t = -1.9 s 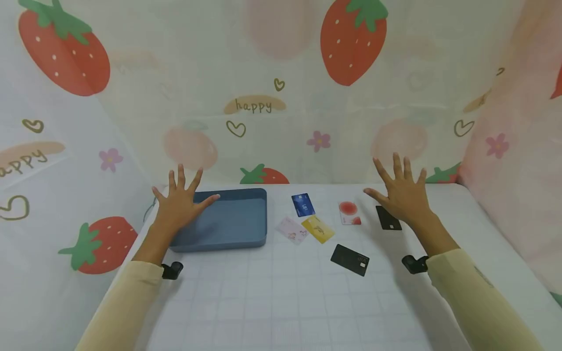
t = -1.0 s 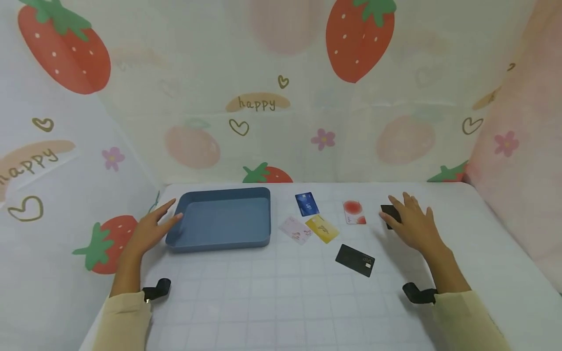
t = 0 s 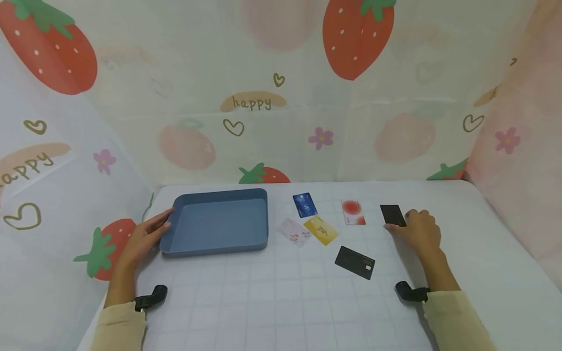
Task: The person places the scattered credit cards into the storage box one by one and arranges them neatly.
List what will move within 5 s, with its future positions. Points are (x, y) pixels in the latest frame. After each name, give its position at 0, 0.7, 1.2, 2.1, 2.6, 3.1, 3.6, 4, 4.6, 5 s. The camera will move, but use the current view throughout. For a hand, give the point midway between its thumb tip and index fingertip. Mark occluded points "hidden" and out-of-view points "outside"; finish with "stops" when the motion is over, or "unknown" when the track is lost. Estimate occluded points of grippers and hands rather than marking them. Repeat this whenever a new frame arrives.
black credit card: (393, 216) (394, 217) (397, 218) (401, 211) (388, 206) (363, 209) (344, 206) (321, 209) (301, 211) (289, 211)
right hand: (387, 219) (390, 223) (396, 218) (398, 207) (388, 203) (365, 203) (347, 201) (324, 202) (305, 202) (294, 203)

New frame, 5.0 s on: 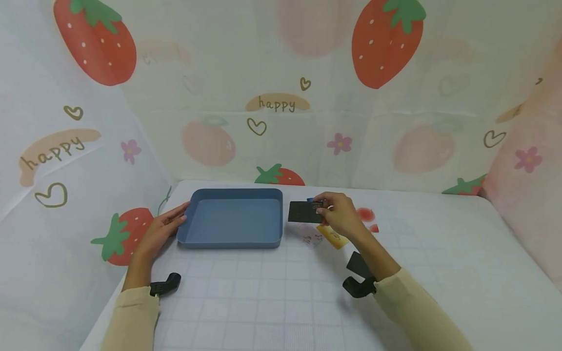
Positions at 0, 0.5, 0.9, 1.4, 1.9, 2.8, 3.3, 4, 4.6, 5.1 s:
black credit card: (306, 212) (291, 211) (280, 212) (266, 212) (254, 215) (245, 217) (241, 216) (234, 212) (225, 211) (219, 210)
right hand: (309, 205) (294, 201) (284, 201) (270, 201) (258, 203) (248, 204) (247, 203) (245, 203) (233, 204) (224, 204)

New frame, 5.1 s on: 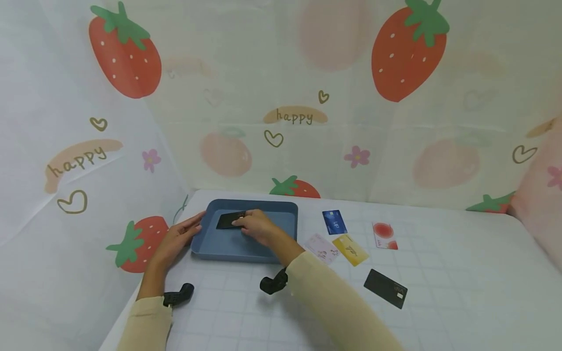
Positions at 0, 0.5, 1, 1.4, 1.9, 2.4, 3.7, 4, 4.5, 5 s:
right hand: (238, 215) (236, 214) (235, 217) (241, 222) (256, 229) (280, 237) (355, 251) (362, 259) (376, 272) (380, 279)

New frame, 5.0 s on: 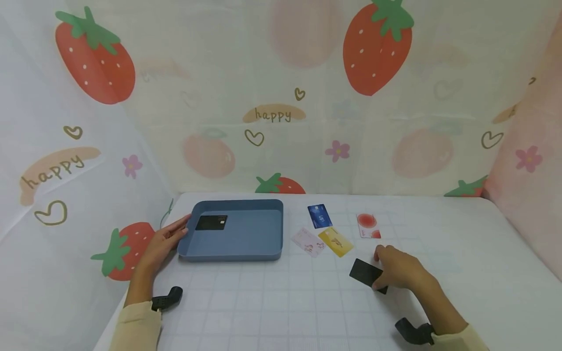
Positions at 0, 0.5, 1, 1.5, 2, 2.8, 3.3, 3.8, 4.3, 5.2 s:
black credit card: (370, 276) (370, 276) (370, 276) (370, 275) (372, 274) (368, 270) (362, 255) (352, 252) (343, 245) (317, 237)
right hand: (364, 268) (365, 271) (365, 271) (366, 272) (366, 269) (364, 261) (359, 250) (349, 243) (342, 237) (317, 229)

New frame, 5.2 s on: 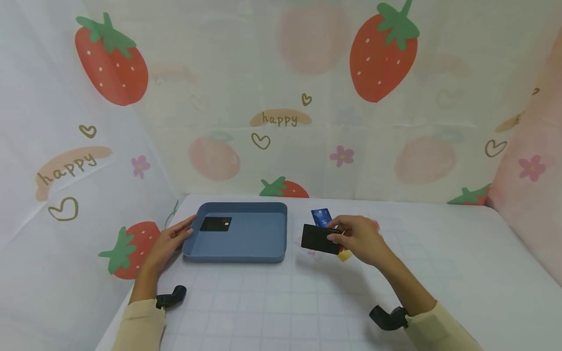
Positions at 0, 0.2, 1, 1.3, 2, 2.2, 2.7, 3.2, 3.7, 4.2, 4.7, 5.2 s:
black credit card: (321, 239) (313, 234) (287, 224) (280, 224) (268, 223) (268, 223) (264, 223) (257, 223) (253, 223) (250, 224) stops
right hand: (321, 231) (314, 227) (288, 215) (280, 215) (268, 215) (267, 214) (265, 213) (261, 214) (259, 214) (258, 213) (255, 212) (253, 212)

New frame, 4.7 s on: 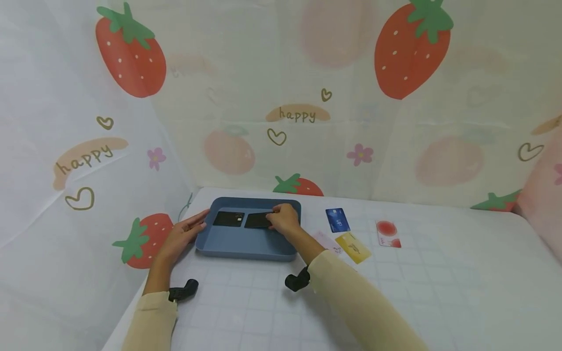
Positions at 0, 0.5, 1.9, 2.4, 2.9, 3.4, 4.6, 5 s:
right hand: (268, 209) (265, 209) (266, 209) (266, 209) (260, 213) (260, 217) (289, 228) (305, 230)

